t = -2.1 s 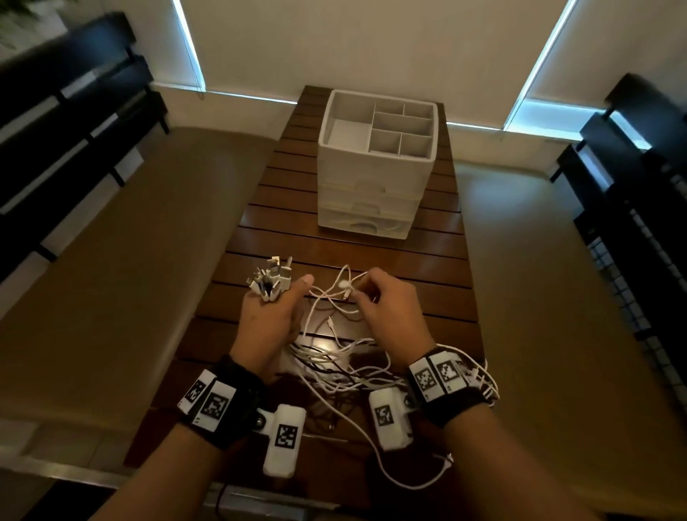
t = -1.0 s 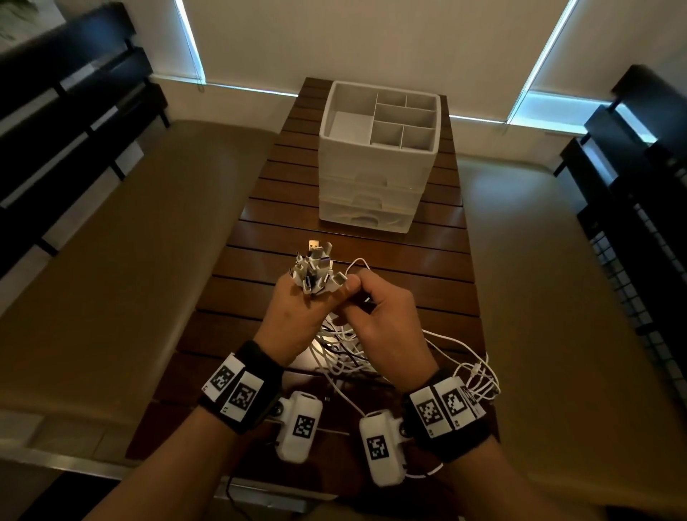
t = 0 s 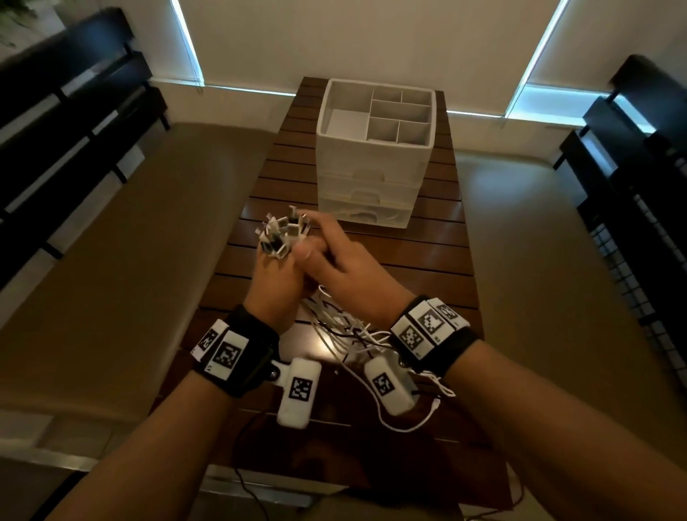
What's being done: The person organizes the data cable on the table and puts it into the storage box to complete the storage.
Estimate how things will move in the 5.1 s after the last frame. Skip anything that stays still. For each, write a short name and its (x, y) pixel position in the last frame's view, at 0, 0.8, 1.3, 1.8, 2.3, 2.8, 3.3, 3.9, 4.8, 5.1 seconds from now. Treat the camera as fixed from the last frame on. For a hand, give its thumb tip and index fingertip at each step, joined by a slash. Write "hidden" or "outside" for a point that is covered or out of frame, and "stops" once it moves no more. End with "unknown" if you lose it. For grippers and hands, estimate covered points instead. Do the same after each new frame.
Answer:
bundle of white and black data cables: (327, 312) (310, 283) (307, 297) (341, 280) (370, 254) (359, 260) (347, 247) (334, 277) (321, 243) (316, 279)
left hand: (302, 241)/(312, 236) (250, 223)/(214, 246) (313, 230)/(286, 259) (312, 201)/(290, 226) (300, 170)/(278, 199) (282, 160)/(259, 185) (247, 148)/(227, 171) (288, 176)/(262, 200) (254, 177)/(226, 195) (359, 256)/(358, 235)
right hand: (298, 246)/(299, 210) (366, 296)/(377, 298) (310, 314)/(303, 291) (371, 288)/(374, 291) (468, 283)/(464, 284) (455, 300)/(452, 300) (447, 283)/(445, 285) (363, 274)/(366, 232) (411, 237)/(413, 242) (339, 231)/(341, 234)

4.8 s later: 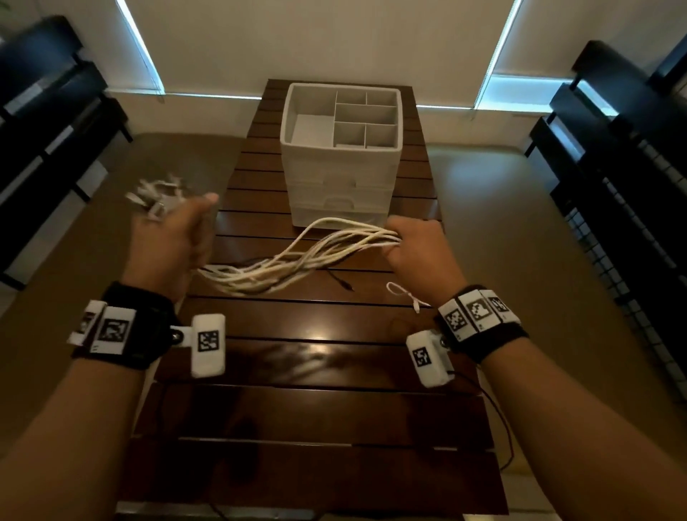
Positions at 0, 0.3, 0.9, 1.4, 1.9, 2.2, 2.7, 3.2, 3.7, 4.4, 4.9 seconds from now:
bundle of white and black data cables: (290, 263) (288, 302) (243, 241) (246, 222) (238, 202) (241, 197) (235, 189) (236, 188) (225, 164) (224, 155) (262, 233)
left hand: (211, 200)/(179, 223) (330, 275)/(328, 251) (273, 228)/(269, 231) (258, 193)/(244, 206) (215, 153)/(186, 162) (199, 138)/(174, 157) (172, 128)/(168, 149) (172, 128)/(175, 151) (147, 89)/(143, 141) (137, 78)/(129, 126) (276, 180)/(274, 179)
right hand: (385, 247)/(386, 253) (308, 247)/(311, 250) (300, 238)/(303, 221) (315, 233)/(329, 227) (314, 256)/(317, 260) (346, 284)/(346, 289) (388, 241)/(359, 255) (350, 297)/(371, 263) (378, 266)/(371, 295) (363, 312)/(378, 311) (271, 208)/(286, 157)

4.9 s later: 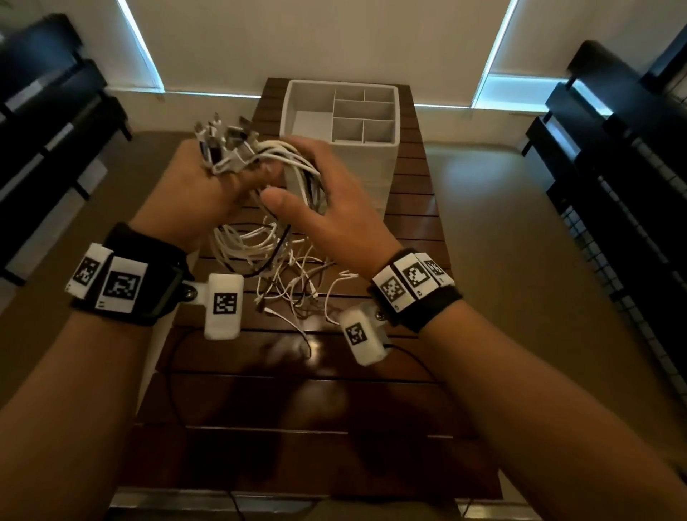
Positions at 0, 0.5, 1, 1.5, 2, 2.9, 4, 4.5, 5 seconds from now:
bundle of white and black data cables: (263, 220) (267, 250) (257, 229) (199, 176) (233, 198) (286, 276) (289, 263) (306, 226) (312, 193)
left hand: (276, 169)/(275, 168) (290, 211)/(290, 213) (274, 186)/(277, 181) unknown
right hand: (272, 196)/(287, 147) (285, 227)/(277, 191) (295, 203)/(317, 227) (382, 257)/(397, 273) (355, 285)/(373, 246) (345, 288)/(362, 254) (282, 272)/(299, 287) (298, 233)/(319, 249) (317, 204)/(314, 225)

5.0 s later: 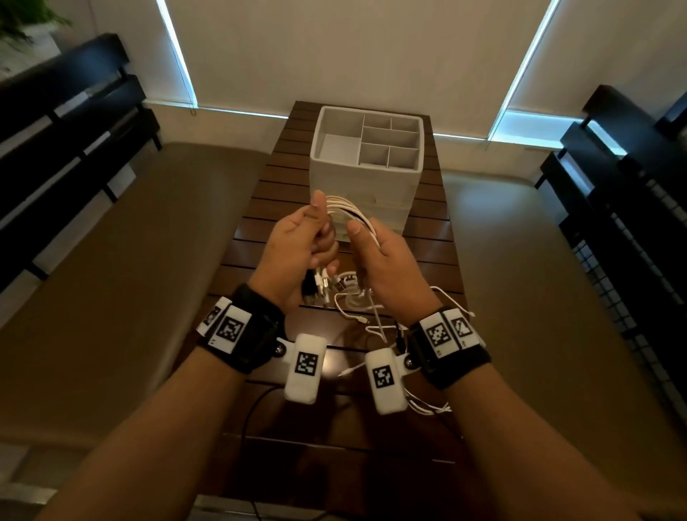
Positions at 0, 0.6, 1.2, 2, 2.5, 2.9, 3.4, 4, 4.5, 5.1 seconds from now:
bundle of white and black data cables: (346, 212) (332, 223) (321, 226) (323, 242) (320, 256) (356, 238) (369, 243) (329, 257) (319, 261) (329, 264)
left hand: (321, 194)/(325, 233) (364, 221)/(360, 239) (355, 216)/(354, 238) (338, 212)/(331, 232) (333, 211)/(329, 236) (377, 256)/(384, 242) (379, 254)/(383, 262) (346, 215)/(331, 236) (335, 202)/(316, 223) (357, 226)/(336, 238)
right hand: (349, 222)/(343, 241) (331, 251)/(320, 246) (336, 255)/(334, 203) (331, 269)/(324, 267) (343, 253)/(338, 242) (343, 183)/(325, 225) (363, 151)/(359, 209) (315, 281)/(324, 265) (336, 291)/(341, 299) (356, 285)/(362, 276)

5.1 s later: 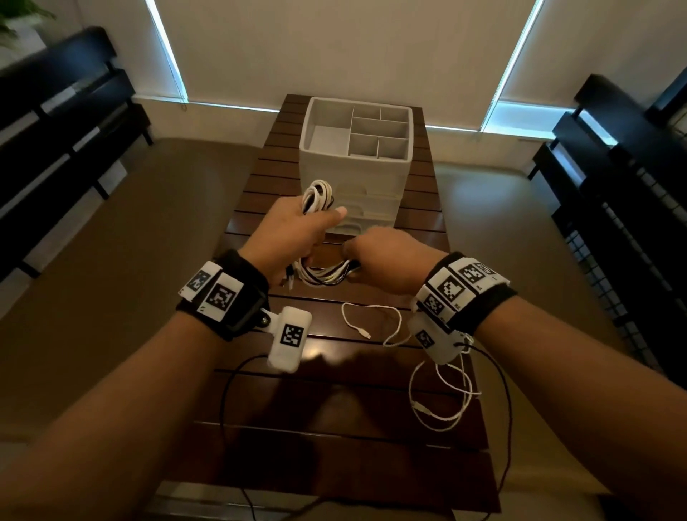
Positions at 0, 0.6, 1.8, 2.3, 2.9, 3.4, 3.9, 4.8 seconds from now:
bundle of white and black data cables: (317, 252) (338, 250) (317, 229) (326, 232) (314, 238) (340, 234) (356, 222) (342, 228)
left hand: (344, 213)/(323, 226) (359, 237)/(361, 241) (340, 203)/(343, 218) (360, 218)/(348, 215) (330, 205)/(332, 207) (368, 250)/(369, 222) (371, 236)/(368, 234) (374, 197)/(366, 219)
right hand: (345, 273)/(351, 265) (345, 248)/(355, 245) (344, 208)/(346, 211) (338, 253)/(334, 259) (357, 225)/(346, 208) (324, 150)/(304, 215) (360, 124)/(345, 178) (322, 280)/(312, 267)

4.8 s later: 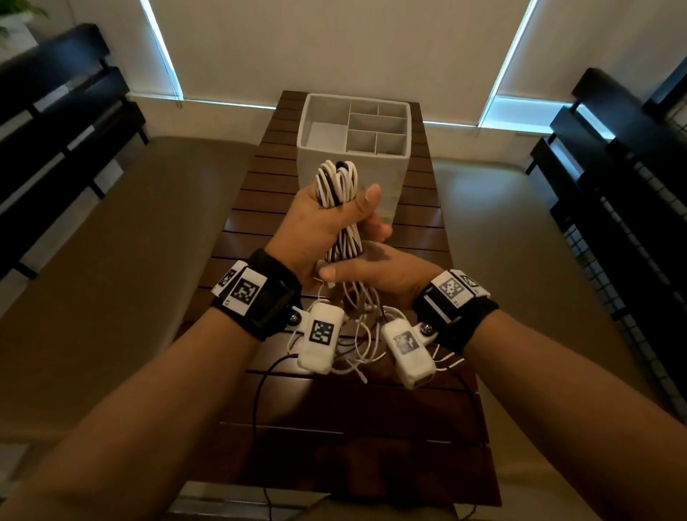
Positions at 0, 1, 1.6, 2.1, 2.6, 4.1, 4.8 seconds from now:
bundle of white and black data cables: (341, 226) (296, 222) (326, 243) (351, 251) (359, 258) (300, 224) (292, 229)
left hand: (374, 194)/(366, 216) (335, 184)/(313, 199) (360, 215)/(338, 228) (383, 227)/(362, 242) (393, 234)/(375, 248) (330, 211)/(330, 210) (324, 201)/(316, 213)
right hand: (322, 277)/(312, 265) (345, 282)/(350, 282) (377, 287)/(385, 294) (401, 287)/(410, 294) (413, 289)/(423, 292) (334, 210)/(353, 212) (340, 197)/(342, 209)

